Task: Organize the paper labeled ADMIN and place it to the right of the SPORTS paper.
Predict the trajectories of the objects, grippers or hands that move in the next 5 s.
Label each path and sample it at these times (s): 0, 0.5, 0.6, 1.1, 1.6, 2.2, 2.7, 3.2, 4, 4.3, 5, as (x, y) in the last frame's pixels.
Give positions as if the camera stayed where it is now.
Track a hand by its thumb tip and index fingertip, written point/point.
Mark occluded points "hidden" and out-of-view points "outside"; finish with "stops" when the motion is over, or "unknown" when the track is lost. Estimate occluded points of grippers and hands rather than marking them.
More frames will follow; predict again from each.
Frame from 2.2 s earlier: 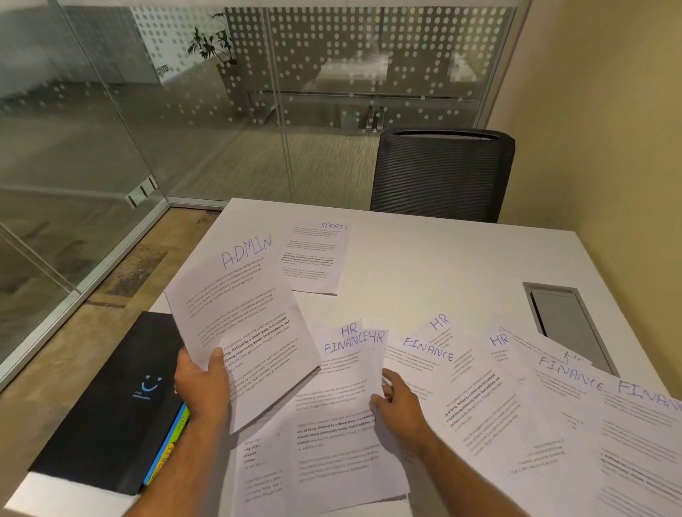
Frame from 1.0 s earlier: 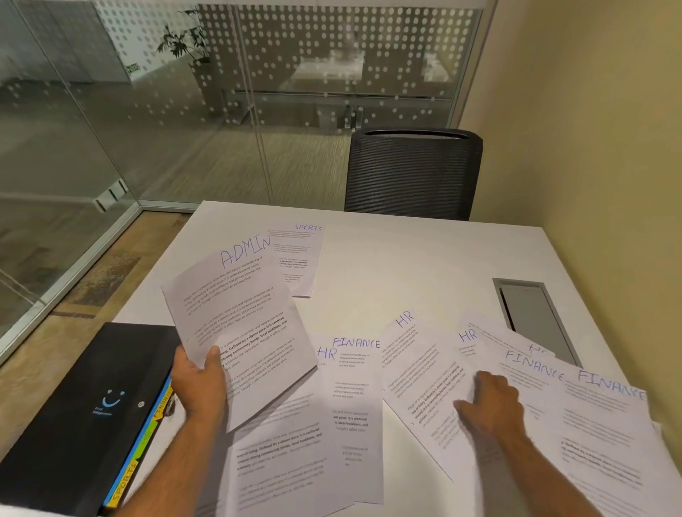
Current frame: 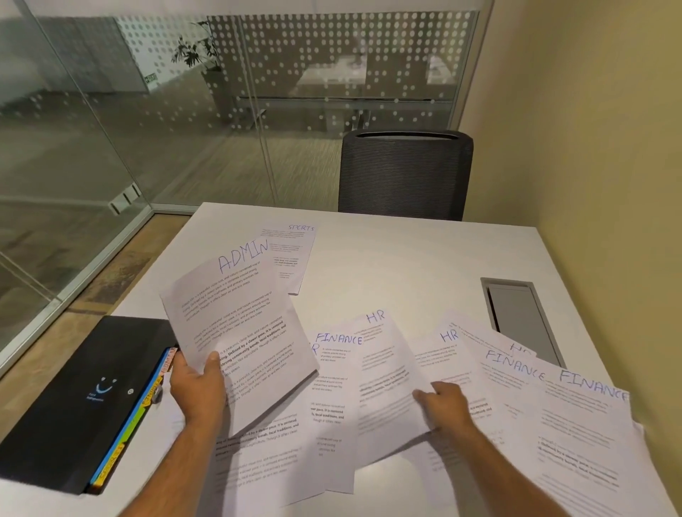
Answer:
stack of ADMIN papers: (239, 333) (257, 329) (262, 330) (274, 324) (283, 324) (288, 322) (296, 323) (306, 323) (338, 338) (352, 343) (344, 339)
ADMIN sheet: hidden hidden hidden hidden hidden (664, 468) (664, 468) (664, 468) (604, 471) (627, 435) (459, 345)
HR sheet: (453, 373) (453, 373) (453, 373) (430, 404) (407, 391) stops
FINANCE sheet: (509, 416) (509, 416) (509, 416) (509, 416) (487, 420) (448, 414) (436, 395) stops
FINANCE sheet: (586, 448) (586, 448) (586, 448) (586, 448) (586, 448) (586, 448) (555, 454) (485, 424) (498, 405) stops
left hand: (220, 353)/(198, 343) (239, 350)/(219, 338) (244, 349)/(225, 337) (252, 346)/(236, 334) (261, 342)/(245, 329) (266, 340)/(252, 327) (274, 341)/(262, 328) (284, 341)/(273, 329) (313, 347)/(303, 333) (323, 349)/(316, 333) (343, 321)/(348, 326)
right hand: (415, 396)/(415, 398) (468, 416)/(502, 401) (473, 420)/(513, 401) (453, 402)/(477, 410) (489, 418)/(542, 422) (462, 396)/(460, 389) (481, 415)/(511, 406) (511, 418)/(531, 408) (592, 477)/(607, 482) (642, 426)/(636, 421) (478, 318)/(477, 309)

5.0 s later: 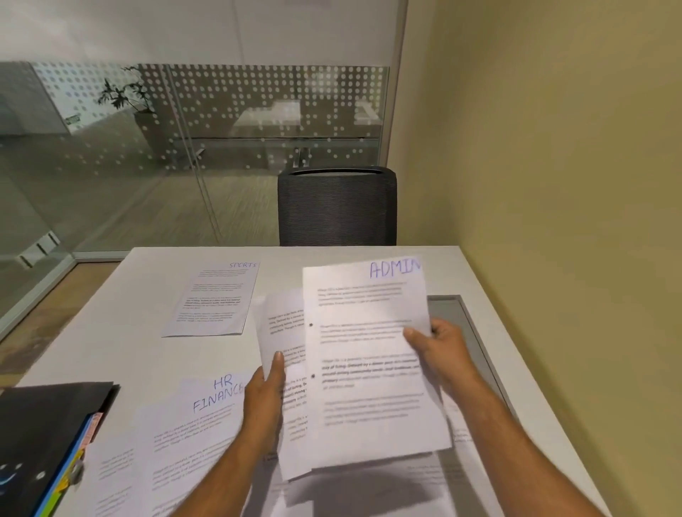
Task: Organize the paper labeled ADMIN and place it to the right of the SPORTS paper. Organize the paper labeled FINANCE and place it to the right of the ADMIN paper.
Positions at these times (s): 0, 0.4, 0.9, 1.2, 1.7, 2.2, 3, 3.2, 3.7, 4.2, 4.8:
stack of ADMIN papers: (286, 373) (276, 355) (325, 364) (325, 354) (304, 312) (291, 291) stops
ADMIN sheet: (371, 360) (326, 366) (311, 358) (315, 346) (298, 301) (288, 284) (292, 292) stops
FINANCE sheet: (293, 448) (293, 448) (293, 448) (293, 448) (293, 448) (293, 448) (293, 448) (293, 448) (293, 448) (293, 448) (311, 446)
left hand: (282, 354)/(289, 359) (269, 353)/(297, 359) (293, 367)/(278, 346) (287, 382)/(280, 362) (270, 350)/(272, 346) (258, 316)/(257, 313) (285, 327)/(264, 306) (286, 354)/(263, 333) (279, 450)/(250, 405) (262, 462)/(257, 429) (253, 456)/(253, 423)
right hand: (406, 334)/(405, 326) (369, 349)/(378, 330) (358, 360)/(365, 339) (355, 384)/(361, 355) (341, 349)/(338, 341) (317, 321)/(318, 315) (306, 328)/(329, 300) (311, 351)/(337, 326) (304, 435)/(331, 391) (282, 434)/(312, 419) (310, 427)/(316, 427)

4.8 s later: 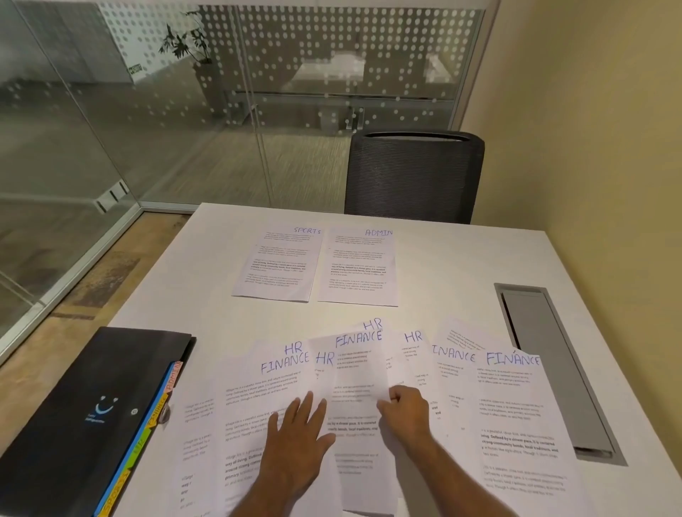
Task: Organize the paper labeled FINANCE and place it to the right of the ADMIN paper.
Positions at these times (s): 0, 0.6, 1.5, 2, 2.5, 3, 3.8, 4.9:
FINANCE sheet: (360, 416) (410, 374) (359, 385) (357, 391) (357, 383) (350, 386) (400, 360) hidden
FINANCE sheet: (524, 432) (524, 432) (495, 429) (492, 426) (540, 376) (420, 370) (401, 362) (413, 384)
left hand: (334, 433)/(324, 395) (343, 382)/(334, 373) (346, 380)/(343, 369) (353, 386)/(348, 374) (352, 382)/(347, 370) (385, 377)/(387, 370) (371, 387)/(362, 364) (264, 433)/(215, 413)
right hand: (383, 409)/(392, 411) (463, 381)/(459, 375) (531, 433)/(571, 426) (551, 443)/(563, 427) (618, 401)/(619, 399) (481, 390)/(477, 375) (445, 390)/(451, 368) (439, 403)/(440, 385)

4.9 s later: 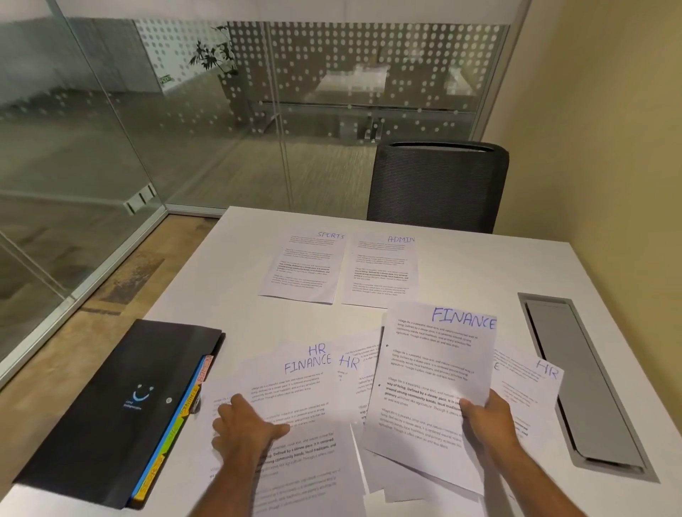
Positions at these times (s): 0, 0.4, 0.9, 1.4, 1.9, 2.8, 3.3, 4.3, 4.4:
FINANCE sheet: (432, 392) (426, 394) (427, 396) (421, 398) (421, 399) (416, 396) (430, 378) hidden hidden
FINANCE sheet: (293, 437) (296, 434) (294, 429) (296, 431) (295, 431) (291, 432) (346, 392) (397, 375) (394, 373)
left hand: (290, 428)/(245, 407) (291, 416)/(241, 387) (287, 410)/(252, 358) (287, 411)/(274, 384) (285, 398)/(271, 358) (279, 388)/(272, 376) (316, 345)/(305, 336) (362, 362)/(330, 319) (359, 364)/(337, 334)
right hand: (464, 408)/(465, 390) (459, 408)/(460, 390) (457, 409)/(462, 394) (452, 409)/(456, 395) (453, 411)/(457, 396) (448, 405)/(452, 391) (447, 390)/(440, 373) (426, 398)/(429, 379) (423, 398)/(427, 379)

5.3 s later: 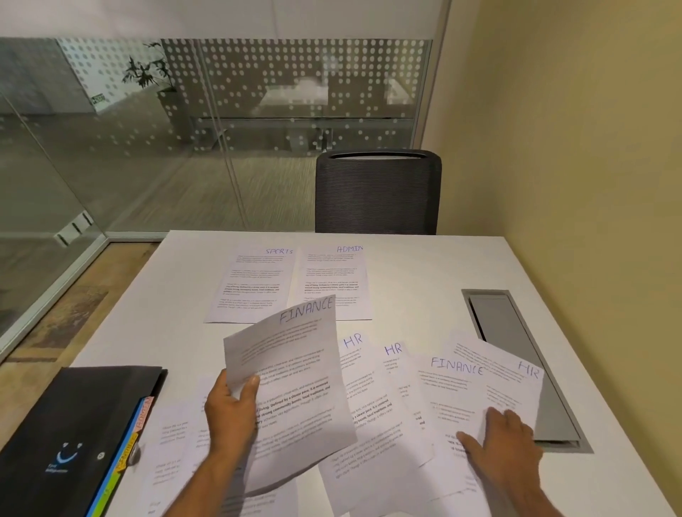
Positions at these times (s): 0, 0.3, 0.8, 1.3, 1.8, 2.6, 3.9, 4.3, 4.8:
FINANCE sheet: (450, 426) (450, 424) (451, 424) (458, 423) (484, 342) (387, 366) (431, 357) (439, 364) (450, 354)
FINANCE sheet: (290, 392) (290, 391) (303, 398) (314, 401) (331, 399) hidden hidden hidden hidden
HR sheet: (218, 458) (218, 458) (218, 458) (218, 458) (218, 458) (218, 458) (292, 451) (291, 450) (337, 441)
left hand: (258, 380)/(247, 361) (259, 380)/(247, 362) (270, 387)/(257, 368) (280, 389)/(268, 371) (295, 381)/(286, 367) (347, 371)/(339, 356) (270, 440)/(234, 415) (259, 444)/(237, 441) (280, 418)/(267, 441)
right hand: (461, 434)/(491, 424) (459, 435)/(492, 418) (462, 439)/(482, 419) (478, 428)/(481, 422) (523, 335)/(523, 333) (423, 366)/(438, 335) (461, 371)/(464, 357) (471, 378)/(474, 365) (481, 369)/(485, 355)

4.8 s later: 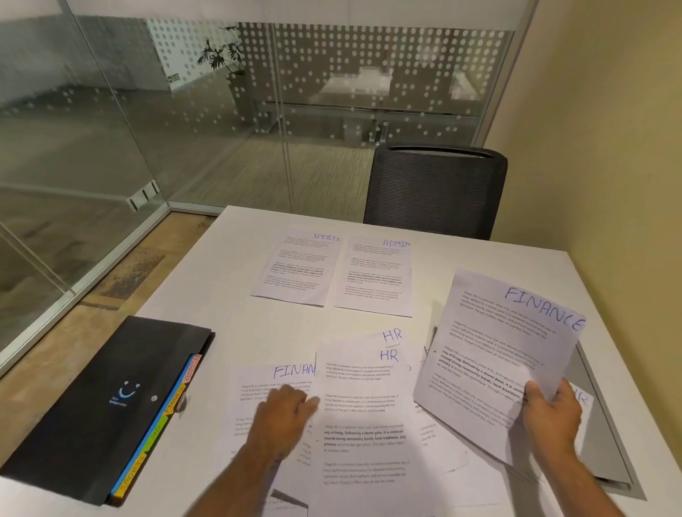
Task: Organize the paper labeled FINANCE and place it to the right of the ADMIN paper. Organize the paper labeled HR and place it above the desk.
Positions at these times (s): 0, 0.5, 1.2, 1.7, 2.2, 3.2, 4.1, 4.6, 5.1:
FINANCE sheet: (496, 365) (491, 363) (455, 332) (447, 333) hidden hidden hidden hidden hidden
FINANCE sheet: (272, 437) (266, 438) (247, 329) (366, 371) (385, 355) (396, 314) (466, 261) (466, 270) (465, 272)
left hand: (315, 396)/(300, 415) (258, 417)/(235, 414) (231, 284)/(227, 284) (330, 321)/(327, 311) (350, 332)/(328, 308) (350, 374)/(358, 361) (428, 308)/(424, 304) (439, 304)/(418, 293) (432, 326)/(409, 306)
right hand: (529, 387)/(536, 372) (522, 385)/(529, 371) (484, 350)/(490, 335) (442, 352)/(428, 349) (429, 373)/(430, 355) (430, 388)/(424, 385) (500, 319)/(496, 316) (496, 314)/(499, 314) (466, 327)/(490, 306)

